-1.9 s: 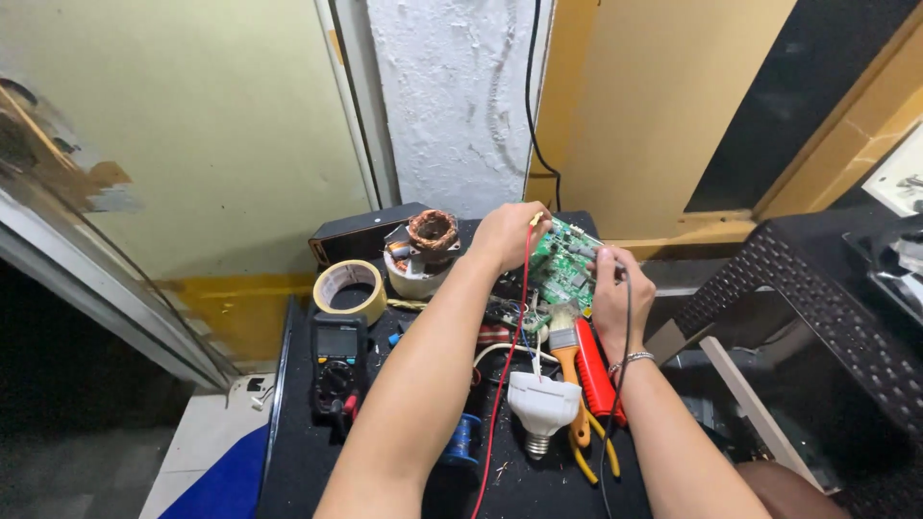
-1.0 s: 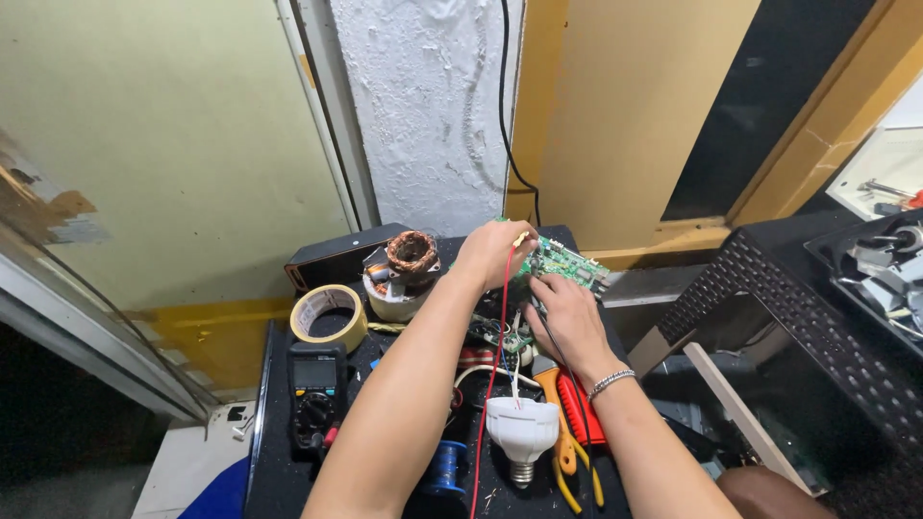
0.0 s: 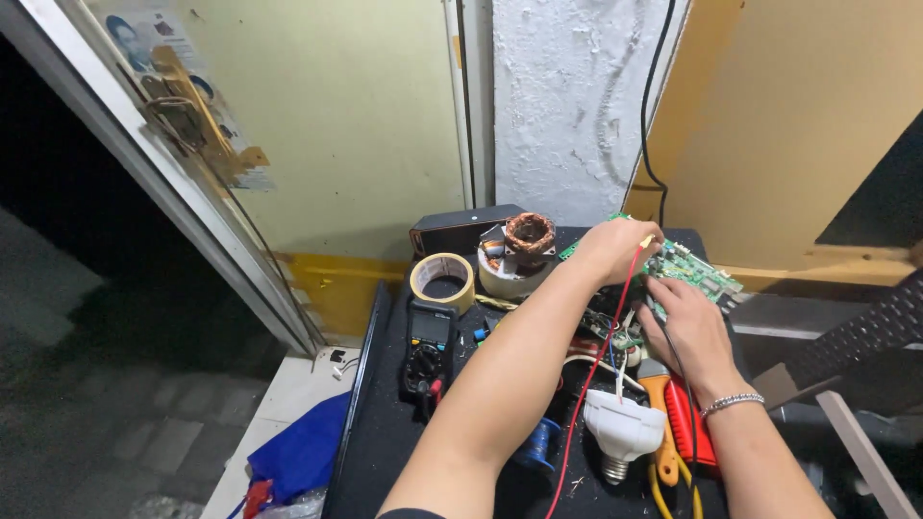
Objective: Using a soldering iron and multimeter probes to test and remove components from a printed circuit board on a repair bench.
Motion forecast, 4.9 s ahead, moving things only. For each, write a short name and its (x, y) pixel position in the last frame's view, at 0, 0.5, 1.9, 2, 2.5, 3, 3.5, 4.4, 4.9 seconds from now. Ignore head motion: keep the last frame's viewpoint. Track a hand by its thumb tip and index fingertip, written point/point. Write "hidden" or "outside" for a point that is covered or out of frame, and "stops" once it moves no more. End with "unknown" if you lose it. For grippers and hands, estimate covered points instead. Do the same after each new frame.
grey multimeter probe with black lead: (650, 301) (719, 285) (722, 283) (725, 282) (727, 282) (723, 284) (723, 285) (751, 291) (739, 288)
right hand: (640, 307)/(643, 286) (712, 277)/(719, 273) (724, 281)/(718, 270) (727, 282)/(722, 269) (731, 279)/(724, 270) (729, 278)/(723, 269) (726, 280)/(719, 271) (752, 282)/(751, 278) (746, 280)/(740, 281)

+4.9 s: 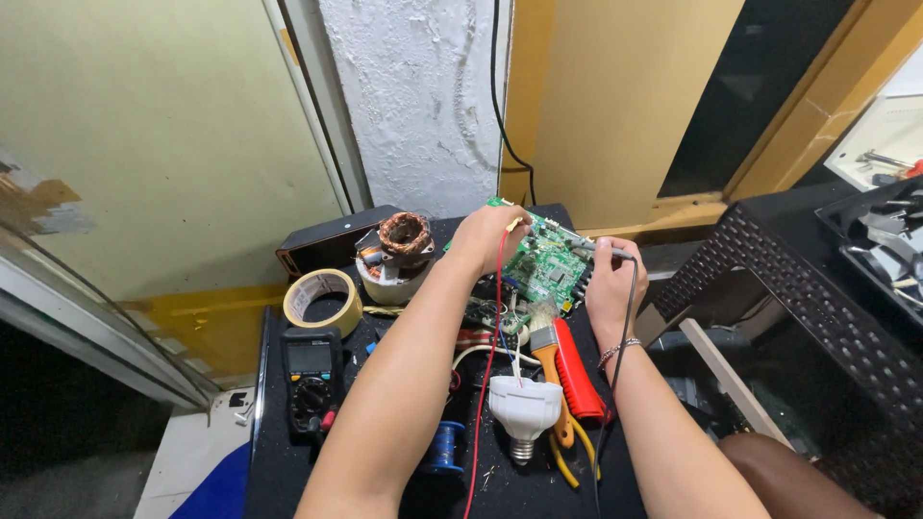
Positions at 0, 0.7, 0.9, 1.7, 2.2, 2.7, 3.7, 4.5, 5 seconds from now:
grey multimeter probe with black lead: (603, 249) (602, 250) (603, 251) (629, 253) stops
right hand: (606, 241)/(602, 243) (604, 242)/(597, 245) (606, 241)/(599, 244) (630, 241)/(622, 248) stops

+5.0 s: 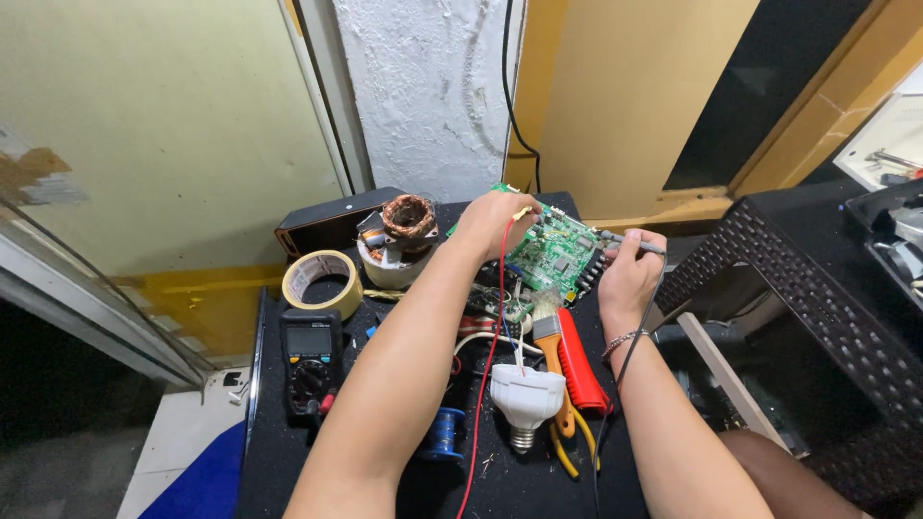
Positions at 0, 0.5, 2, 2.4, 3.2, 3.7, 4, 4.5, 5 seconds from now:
right hand: (634, 233)/(624, 236) (634, 233)/(624, 236) (643, 232)/(638, 237) (643, 232)/(638, 238) (639, 235)/(632, 237) (637, 232)/(626, 240) (627, 234)/(618, 246) (610, 236)/(606, 246) (610, 236)/(605, 246)

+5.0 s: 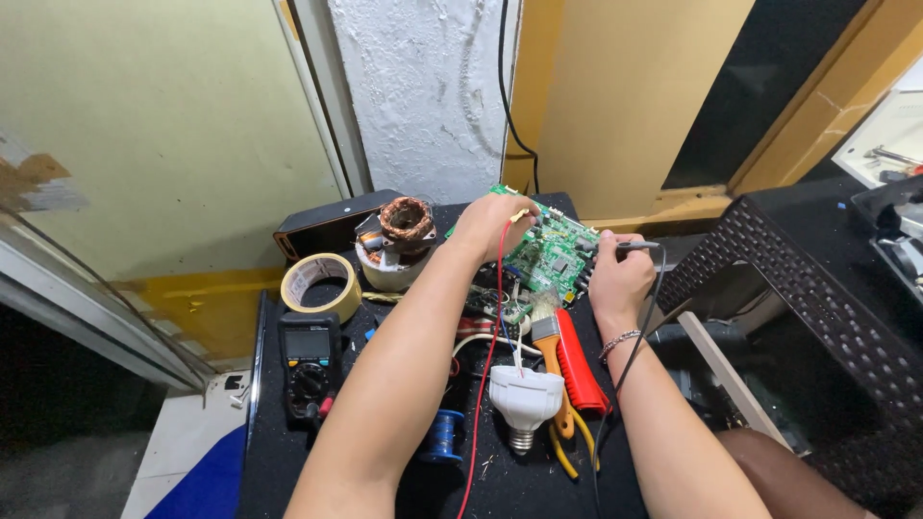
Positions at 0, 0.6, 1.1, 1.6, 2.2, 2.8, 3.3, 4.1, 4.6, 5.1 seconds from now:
right hand: (608, 236)/(603, 245) (607, 237)/(602, 247) (605, 237)/(600, 246) (605, 238)/(599, 247) (610, 236)/(604, 245) (613, 238)/(608, 249) (609, 236)/(605, 247) (597, 236)/(594, 247) (585, 237)/(584, 244) (586, 237)/(583, 245)

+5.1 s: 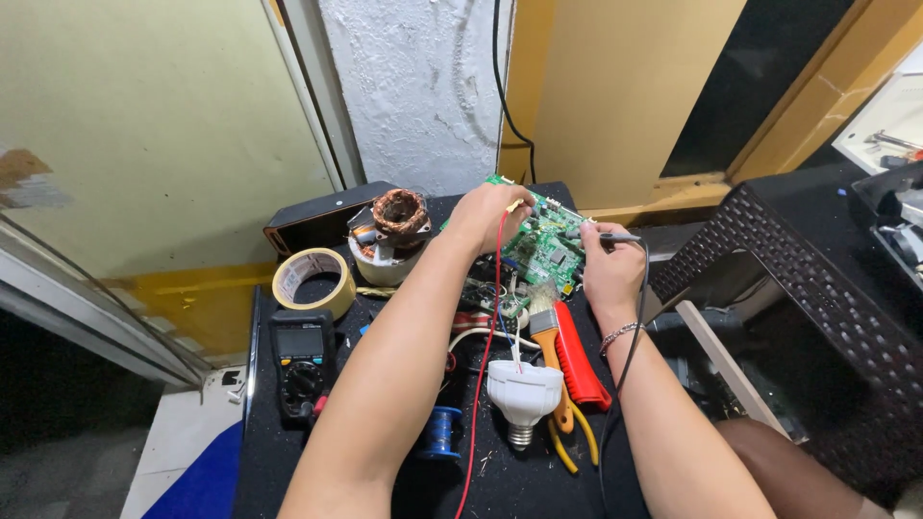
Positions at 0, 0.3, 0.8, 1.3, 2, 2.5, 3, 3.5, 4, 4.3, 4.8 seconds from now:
multimeter probe with red lead: (519, 206) (518, 205) (519, 205) (519, 206) (518, 206) (518, 206) (517, 206) (521, 204) (521, 205) (521, 204) (539, 210)
grey multimeter probe with black lead: (604, 238) (603, 237) (607, 237) (613, 237) stops
right hand: (583, 228)/(580, 236) (581, 229)/(578, 237) (582, 228)/(582, 235) (593, 229)/(590, 238) (610, 227)/(607, 237) (605, 226)/(602, 239) (608, 226)/(604, 239) (610, 225)/(608, 235) (610, 224)/(606, 234) stops

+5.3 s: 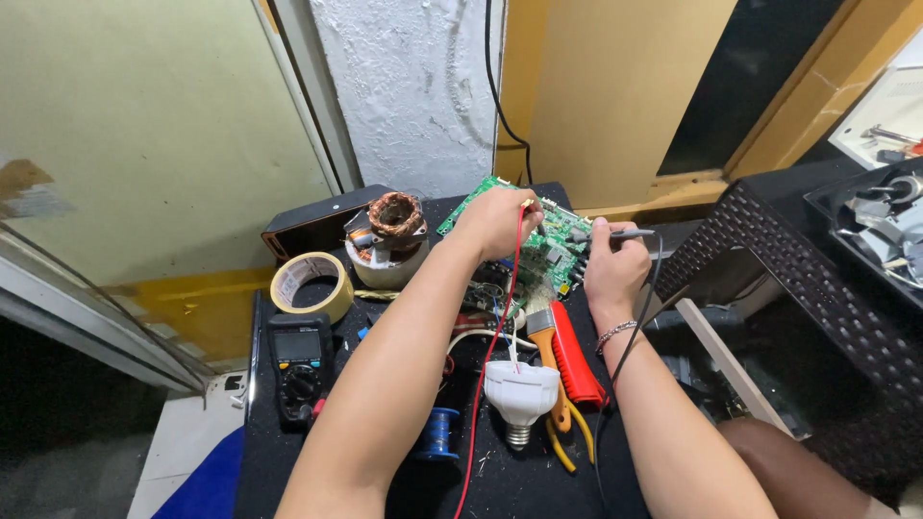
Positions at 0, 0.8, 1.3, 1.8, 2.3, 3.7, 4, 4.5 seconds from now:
right hand: (599, 224)/(596, 235) (582, 227)/(577, 236) stops

